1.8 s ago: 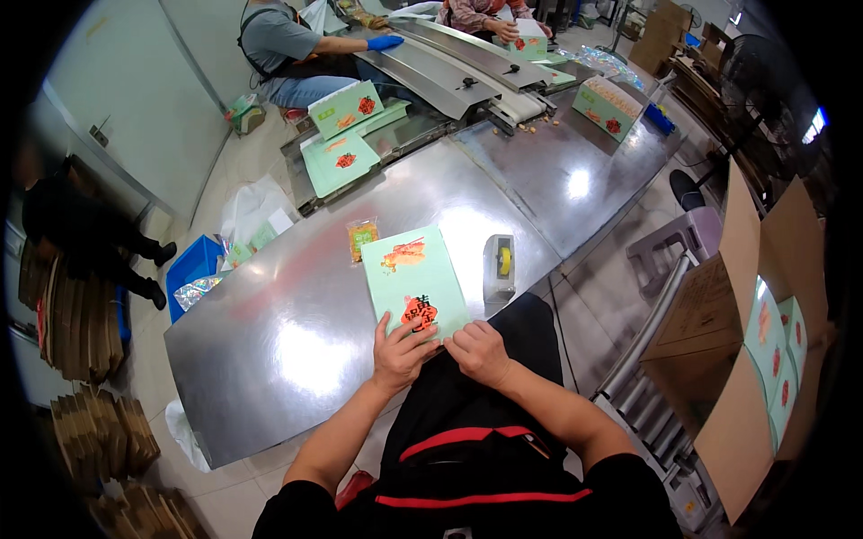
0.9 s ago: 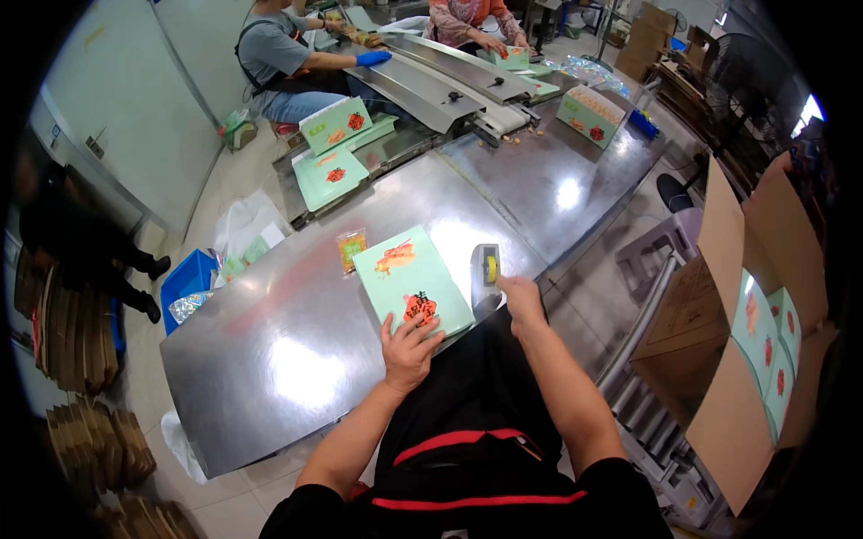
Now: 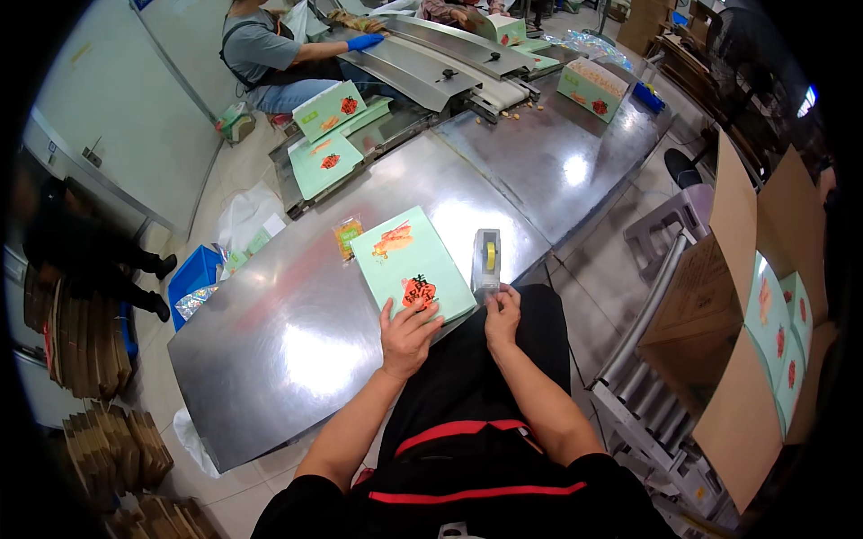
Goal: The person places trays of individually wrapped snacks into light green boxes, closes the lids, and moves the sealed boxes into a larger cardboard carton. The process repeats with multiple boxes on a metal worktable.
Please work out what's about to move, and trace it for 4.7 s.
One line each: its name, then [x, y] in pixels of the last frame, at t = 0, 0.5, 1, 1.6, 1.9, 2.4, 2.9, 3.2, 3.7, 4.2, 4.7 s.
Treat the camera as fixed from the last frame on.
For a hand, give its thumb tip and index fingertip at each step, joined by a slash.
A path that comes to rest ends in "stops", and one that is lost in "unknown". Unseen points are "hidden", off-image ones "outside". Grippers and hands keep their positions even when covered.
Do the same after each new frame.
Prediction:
light green snack box: [411, 269] [409, 270] [409, 272] [410, 268] [406, 268] [403, 287] [402, 292] [411, 291] [581, 214] hidden [778, 254]
left hand: [436, 329]/[441, 322] [433, 328]/[439, 320] [434, 329]/[430, 322] [437, 333]/[440, 315] [431, 325]/[431, 312] [449, 337]/[448, 316] [423, 312]/[412, 287] [362, 274]/[365, 276] [324, 284]/[350, 238] unknown
right hand: [486, 295]/[488, 302] [483, 316]/[484, 321] [442, 322]/[444, 333] [448, 327]/[450, 328] [439, 316]/[457, 326] [469, 315]/[466, 317] [459, 310]/[468, 326] [456, 314]/[471, 315] [607, 350]/[654, 290] unknown

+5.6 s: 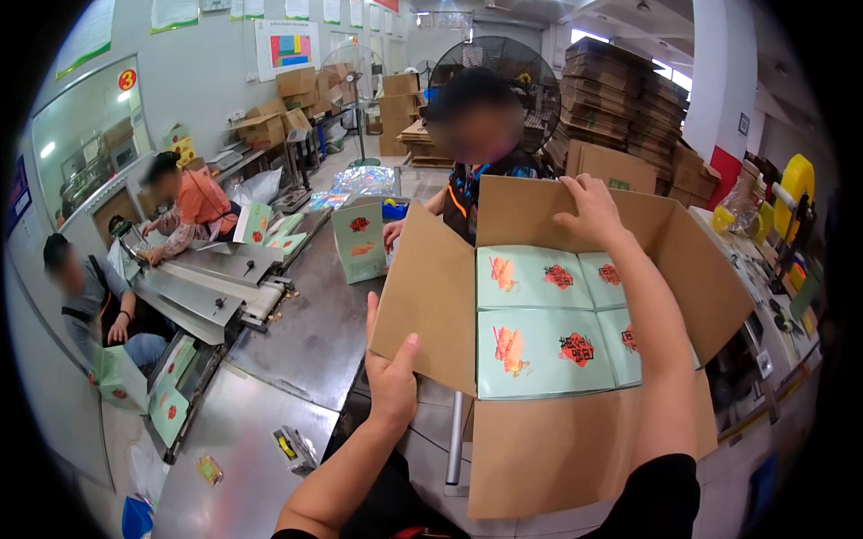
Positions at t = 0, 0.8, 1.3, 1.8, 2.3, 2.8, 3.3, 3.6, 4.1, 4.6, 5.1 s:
large brown cardboard carton: [566, 330] [587, 339] [595, 330] [580, 315] [574, 315] [554, 312] [575, 325] [577, 324] [581, 321] [579, 319] [597, 320]
left hand: [426, 333]/[388, 291] [537, 400]/[554, 366] [504, 418]/[525, 377] [528, 355]/[487, 302] [513, 340]/[479, 295] [510, 333]/[467, 298] [506, 318]/[473, 282] [492, 310]/[472, 279] [507, 309]/[486, 278] [517, 314]/[492, 282] [531, 314]/[508, 285]
right hand: [559, 220]/[567, 173] [629, 316]/[644, 310] [621, 323]/[635, 319] [639, 282]/[641, 306] [590, 321]/[597, 279] [563, 204]/[574, 185] [579, 309]/[578, 288] [573, 307]/[574, 288] [587, 308]/[587, 290] [571, 264]/[581, 247] [587, 266]/[601, 257]

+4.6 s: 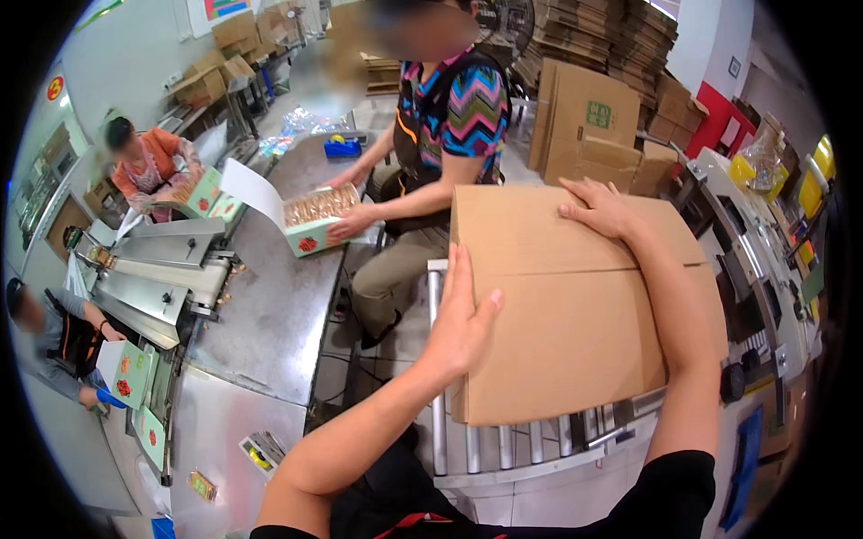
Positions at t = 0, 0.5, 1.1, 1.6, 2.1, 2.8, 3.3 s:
large brown cardboard carton: [583, 296] [615, 298] [680, 302] [620, 321] [606, 479] [606, 479] hidden
left hand: [495, 289]/[458, 242] [515, 286]/[479, 242] [568, 289]/[533, 244] [635, 313]/[618, 265] [251, 519]/[224, 506] outside outside
right hand: [562, 207]/[571, 182] [581, 208]/[595, 194] [540, 419]/[539, 410] [628, 398]/[634, 378] unknown

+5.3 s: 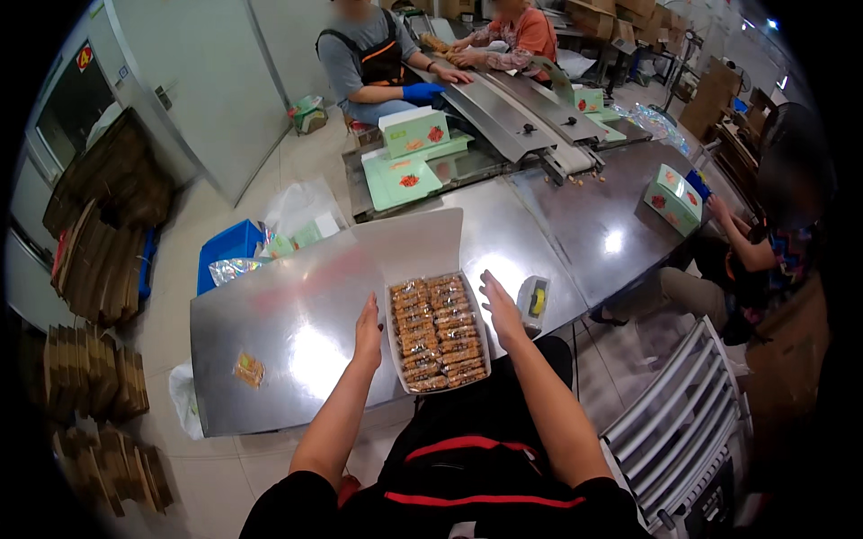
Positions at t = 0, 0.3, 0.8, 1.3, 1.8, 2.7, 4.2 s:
left hand: [374, 299]/[374, 295] [390, 289]/[401, 290] [417, 282]/[418, 281] [403, 286]/[408, 280] [409, 291]/[399, 288] [404, 321]/[414, 322] [415, 382]/[410, 367]
right hand: [489, 285]/[486, 274] [469, 268]/[469, 261] [458, 294]/[462, 273] [482, 273]/[489, 260] [469, 281]/[469, 289] [476, 304]/[483, 315] [480, 363]/[487, 364]

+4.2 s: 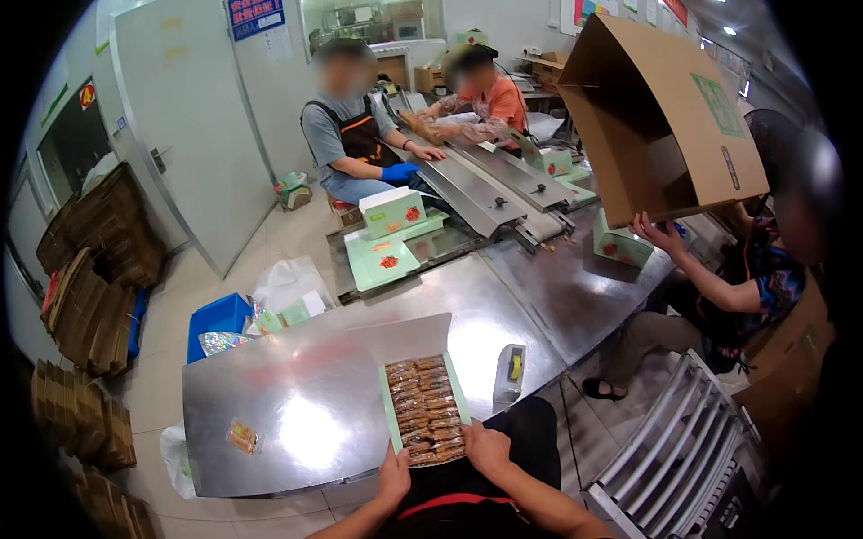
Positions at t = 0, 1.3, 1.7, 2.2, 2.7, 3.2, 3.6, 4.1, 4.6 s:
left hand: [402, 449]/[396, 436] [384, 368]/[392, 362] [384, 367]/[390, 364] [379, 367]/[386, 365] [380, 370]/[376, 360] [398, 441]/[378, 420] [390, 442]/[392, 429] [397, 443]/[387, 422] [389, 458]/[388, 442]
right hand: [464, 428]/[470, 428] [443, 357]/[438, 354] [436, 352]/[436, 352] [438, 355]/[436, 353] [435, 352]/[436, 351] [434, 357]/[434, 353] [446, 411]/[451, 390] [448, 414]/[453, 392] [462, 442]/[473, 421]

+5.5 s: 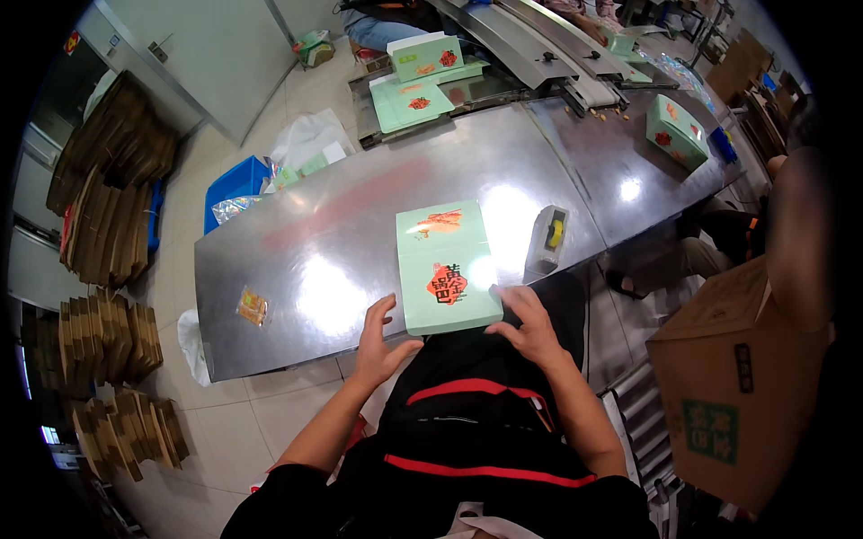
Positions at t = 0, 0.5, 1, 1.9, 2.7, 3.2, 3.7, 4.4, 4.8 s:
left hand: [421, 343]/[393, 298] [440, 329]/[406, 279] [437, 325]/[430, 294] [445, 314]/[436, 283] [416, 321]/[418, 303] [415, 318]/[413, 307] stops
right hand: [492, 326]/[497, 287] [489, 313]/[487, 284] [480, 310]/[480, 290] [508, 293]/[512, 275] [493, 311]/[494, 288] [493, 311]/[490, 290] [489, 317]/[485, 297] stops

